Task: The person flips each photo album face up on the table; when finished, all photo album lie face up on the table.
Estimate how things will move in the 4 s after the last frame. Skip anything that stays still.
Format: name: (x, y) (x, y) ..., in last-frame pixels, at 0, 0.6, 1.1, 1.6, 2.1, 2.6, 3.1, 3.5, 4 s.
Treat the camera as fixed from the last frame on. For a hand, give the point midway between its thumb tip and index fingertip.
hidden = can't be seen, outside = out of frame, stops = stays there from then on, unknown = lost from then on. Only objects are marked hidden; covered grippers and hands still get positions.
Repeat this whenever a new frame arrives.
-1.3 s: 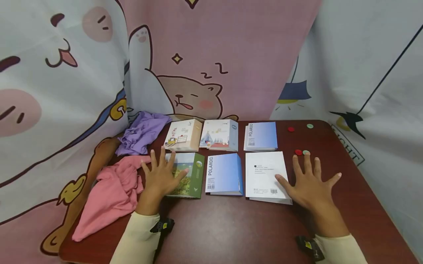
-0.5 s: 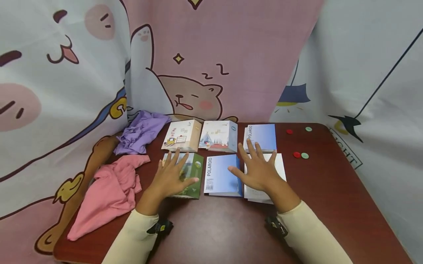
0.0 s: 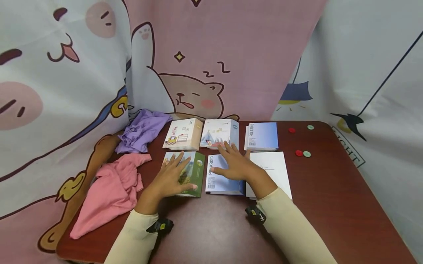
green landscape photo album: (182, 174) (182, 174) (182, 174) (182, 174) (181, 174) (185, 170) (189, 167) (187, 165) (183, 164)
left hand: (197, 171) (197, 179) (198, 182) unknown
right hand: (219, 156) (208, 160) (206, 163) (205, 163) (204, 164) (204, 161) (206, 155) (199, 153) (192, 159)

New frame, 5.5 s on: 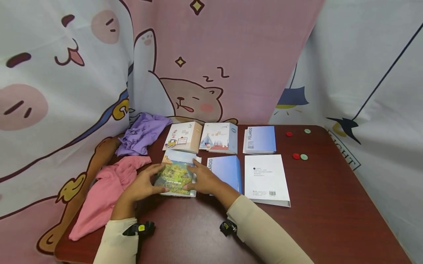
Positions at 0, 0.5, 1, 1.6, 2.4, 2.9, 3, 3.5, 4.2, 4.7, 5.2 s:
left hand: (171, 177) (172, 176) (180, 170) (212, 169) (235, 184) (234, 184) (235, 184) (233, 181) (233, 175) (228, 172) (221, 174)
right hand: (189, 176) (193, 173) (214, 162) (233, 158) (240, 164) (240, 166) (241, 166) (239, 162) (238, 157) (238, 162) (232, 168)

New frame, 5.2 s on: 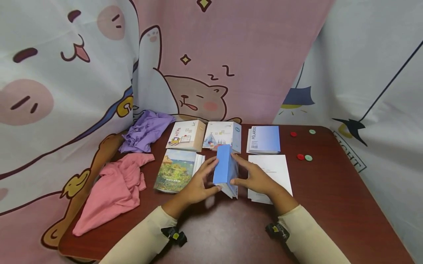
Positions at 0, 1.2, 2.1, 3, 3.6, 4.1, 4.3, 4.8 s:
left hand: (225, 173) (220, 176) (221, 172) (255, 180) (274, 187) (279, 194) stops
right hand: (236, 167) (233, 176) (241, 171) (280, 164) (288, 165) (290, 166) stops

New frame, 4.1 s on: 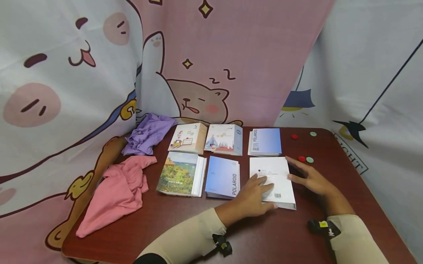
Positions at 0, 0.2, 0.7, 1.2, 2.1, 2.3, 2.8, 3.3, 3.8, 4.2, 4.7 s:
white photo album with black text: (272, 182) (272, 182) (272, 182) (277, 179) (283, 176) (280, 175) (273, 176) (269, 179) (270, 183) stops
left hand: (281, 195) (280, 195) (280, 195) (284, 193) (284, 184) (282, 182) (279, 181) (270, 182) (266, 184) (266, 185) (266, 187)
right hand: (291, 168) (291, 168) (292, 167) (294, 164) (295, 162) (290, 164) (283, 173) (281, 182) (280, 186) stops

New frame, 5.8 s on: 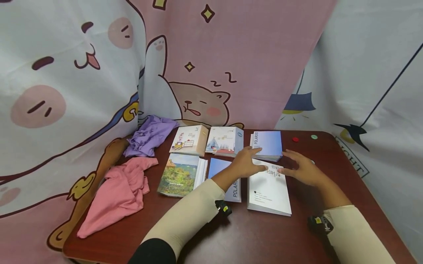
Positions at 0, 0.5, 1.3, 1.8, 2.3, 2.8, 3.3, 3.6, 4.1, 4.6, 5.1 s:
blue Polaroid photo album: (266, 145) (266, 145) (266, 144) (268, 139) (271, 137) (268, 141) (265, 143) (265, 144) stops
left hand: (270, 158) (267, 150) (271, 152) (273, 149) (275, 139) (272, 140) (265, 143) (264, 145) (264, 147) (257, 141) (237, 136)
right hand: (285, 163) (282, 155) (281, 152) (285, 143) (289, 139) (281, 146) (279, 152) (280, 153) (280, 154) (278, 149) (257, 141)

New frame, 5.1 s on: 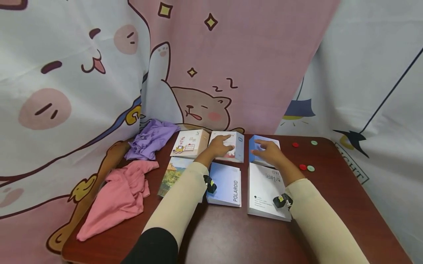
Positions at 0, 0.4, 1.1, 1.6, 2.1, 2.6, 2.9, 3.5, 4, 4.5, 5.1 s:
white and pale blue illustrated album: (226, 146) (226, 146) (227, 147) (226, 143) (230, 139) (234, 135) (233, 136) (228, 139) (229, 144) (228, 146) (227, 146)
left hand: (237, 140) (227, 138) (226, 144) (227, 148) (232, 147) (238, 137) (236, 130) (228, 135) (225, 142) (222, 144) (217, 139)
right hand: (258, 146) (245, 145) (241, 150) (241, 150) (245, 142) (247, 137) (244, 139) (241, 152) (241, 154) (241, 154) (237, 150)

